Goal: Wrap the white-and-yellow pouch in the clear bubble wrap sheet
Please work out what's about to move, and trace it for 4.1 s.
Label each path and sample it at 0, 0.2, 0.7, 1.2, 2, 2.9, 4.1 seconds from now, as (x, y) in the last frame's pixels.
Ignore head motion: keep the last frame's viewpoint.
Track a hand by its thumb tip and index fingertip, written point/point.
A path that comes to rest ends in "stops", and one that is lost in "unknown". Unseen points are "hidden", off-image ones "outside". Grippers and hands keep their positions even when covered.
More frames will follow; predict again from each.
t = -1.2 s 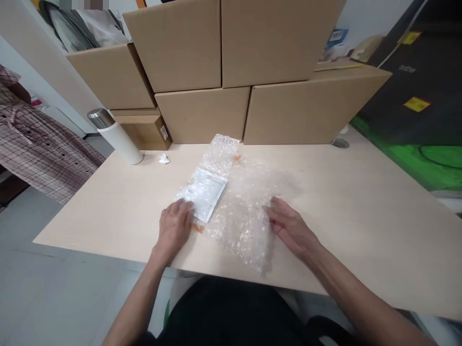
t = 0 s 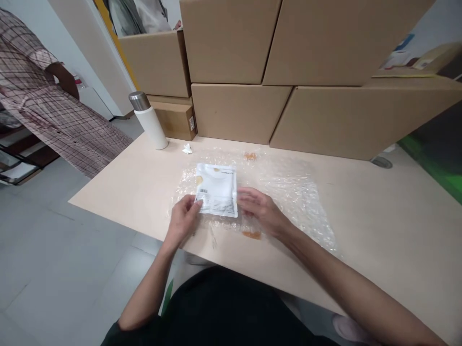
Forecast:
white-and-yellow pouch: (216, 189) (200, 192) (197, 193) (220, 189) (238, 198) (283, 193) (259, 188)
clear bubble wrap sheet: (256, 195) (256, 195) (256, 195) (266, 195) (267, 191) (280, 188) (260, 193)
left hand: (202, 201)/(202, 203) (186, 200)/(186, 202) (179, 201)/(172, 202) (223, 203)/(219, 195) (225, 200)/(213, 186) (302, 228)/(301, 209) unknown
right hand: (237, 202)/(235, 192) (218, 207)/(216, 198) (198, 212)/(194, 201) (228, 194)/(215, 199) (244, 191)/(242, 201) (293, 184)/(296, 183) (273, 177)/(275, 170)

